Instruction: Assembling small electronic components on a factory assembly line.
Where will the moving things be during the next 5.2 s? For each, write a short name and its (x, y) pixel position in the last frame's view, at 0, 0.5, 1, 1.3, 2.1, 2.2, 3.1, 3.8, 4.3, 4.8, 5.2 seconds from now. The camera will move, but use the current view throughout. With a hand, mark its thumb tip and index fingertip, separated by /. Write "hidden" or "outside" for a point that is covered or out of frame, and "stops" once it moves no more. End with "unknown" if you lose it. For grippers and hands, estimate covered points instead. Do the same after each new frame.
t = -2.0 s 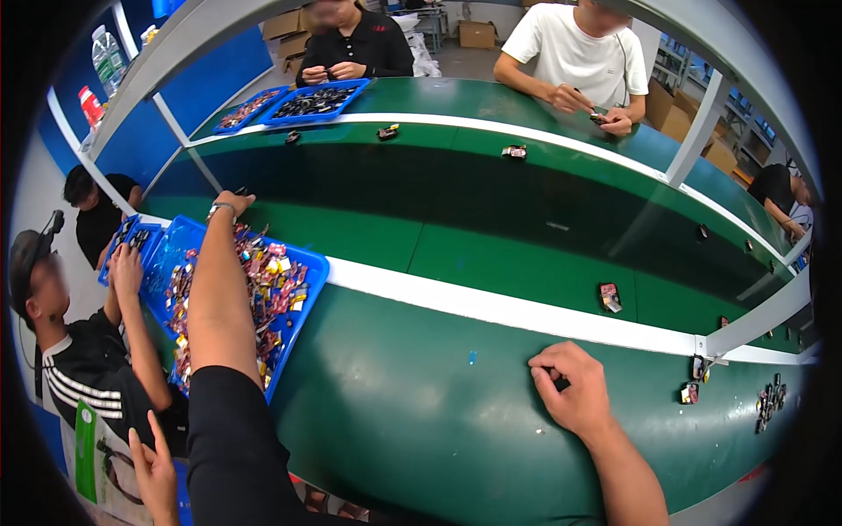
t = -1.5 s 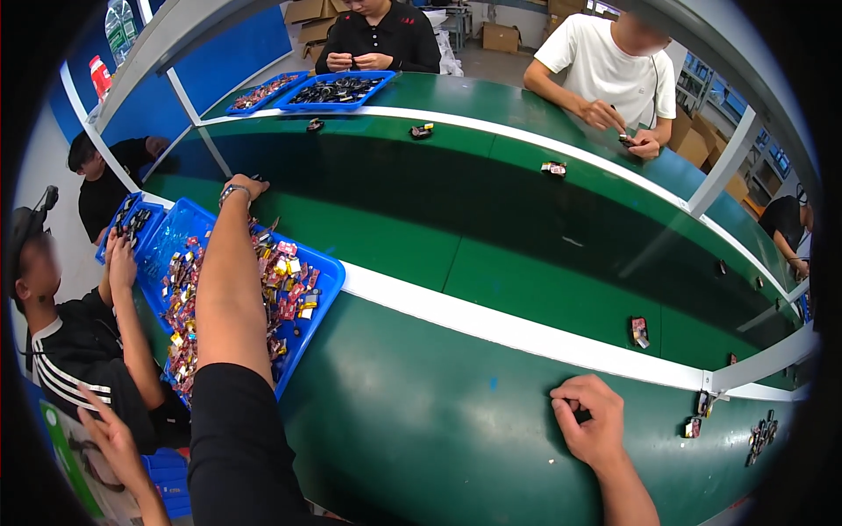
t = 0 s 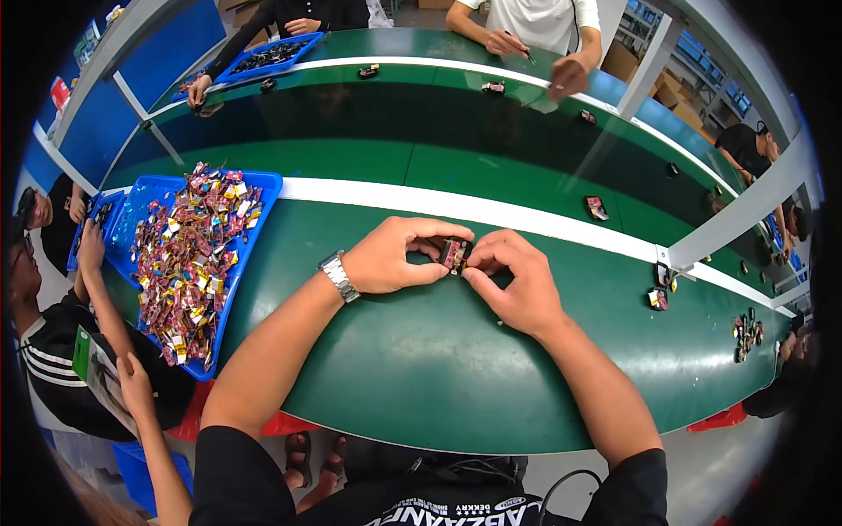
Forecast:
left hand: (441, 273)/(467, 239) (453, 239)/(474, 224) (460, 243)/(474, 222) (452, 250)/(469, 228) (453, 256)/(470, 236) (454, 255)/(471, 235) (449, 256)/(465, 240) (454, 249)/(462, 238) (452, 250)/(459, 239) (451, 242)/(458, 230) (454, 246)/(466, 230)
right hand: (468, 278)/(475, 265) (476, 272)/(466, 244) (473, 273)/(475, 260) (473, 269)/(474, 258) (470, 270)/(468, 260) (470, 266)/(469, 256) (469, 271)/(466, 256) (466, 271)/(460, 252) (468, 271)/(462, 254) (464, 271)/(457, 244) (478, 259)/(478, 251)

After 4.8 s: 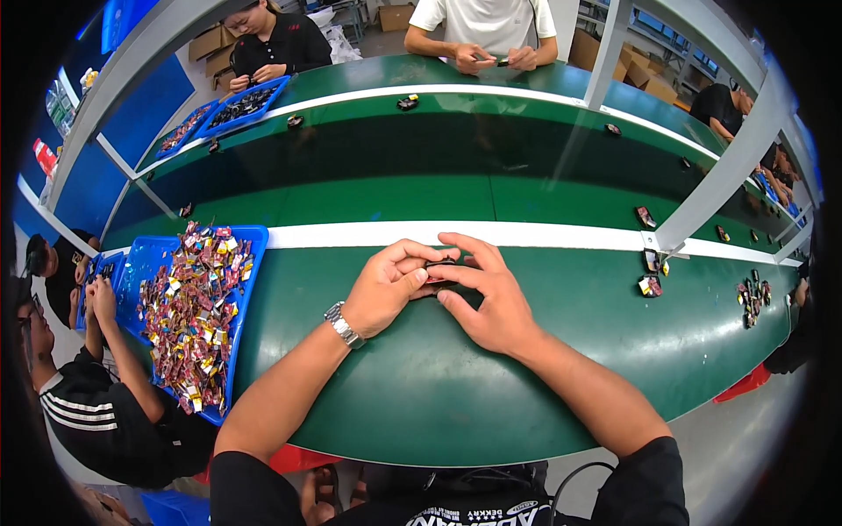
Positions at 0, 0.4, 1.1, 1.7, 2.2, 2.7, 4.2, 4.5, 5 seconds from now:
black plastic housing with red circuit board and battery: (441, 272) (441, 276) (440, 274) (441, 277) (441, 277) (438, 272) (459, 196) (502, 183) (502, 183)
left hand: (429, 270)/(435, 257) (433, 273)/(444, 255) (434, 273)/(446, 256) (438, 275)/(449, 260) (435, 275)/(450, 260) (440, 274)/(448, 260) (421, 267)/(427, 255) (363, 238)/(364, 226) (361, 143)/(342, 138)
right hand: (445, 295)/(434, 271) (457, 281)/(454, 275) (454, 285)/(452, 273) (456, 286)/(456, 273) (455, 285)/(456, 277) (454, 281)/(458, 275) (449, 189)/(447, 183) (406, 243)/(405, 238) (403, 239)/(401, 237)

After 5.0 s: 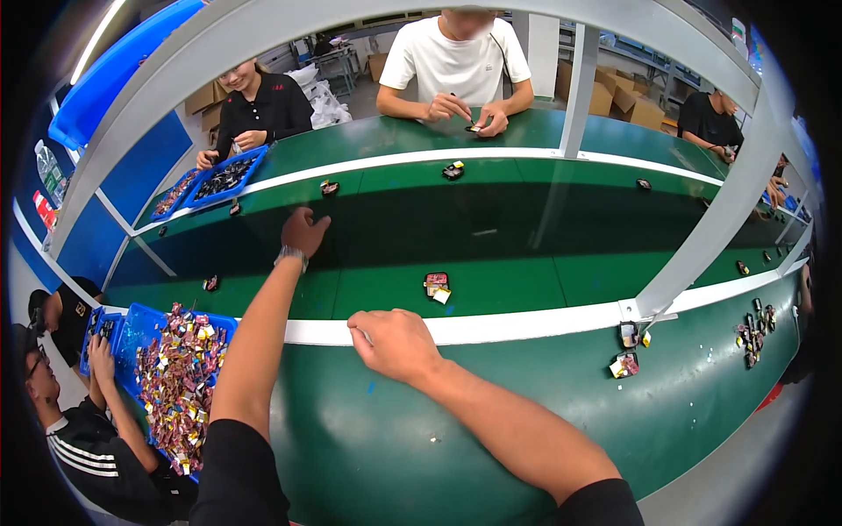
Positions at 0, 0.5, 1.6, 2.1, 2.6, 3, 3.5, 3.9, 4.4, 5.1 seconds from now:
black plastic housing with red circuit board and battery: (329, 188) (335, 187) (374, 393) (378, 387) (381, 383) hidden hidden hidden (382, 388) (382, 393)
left hand: (330, 221)/(313, 215) (343, 192)/(326, 193) (387, 396)/(398, 354) (379, 371)/(400, 348) (377, 369)/(395, 344) (352, 366)/(361, 341) (367, 363)/(375, 348) (398, 374)/(412, 355) (384, 380)/(402, 361) (377, 381)/(394, 365)
right hand: (358, 333)/(356, 331) (364, 327)/(367, 330) (409, 389)/(386, 365) (405, 388)/(401, 378) (399, 397)/(393, 383) (362, 377)/(363, 373) (380, 387)/(379, 382) (411, 389)/(407, 376) (401, 390)/(398, 382) (397, 396)/(392, 387)

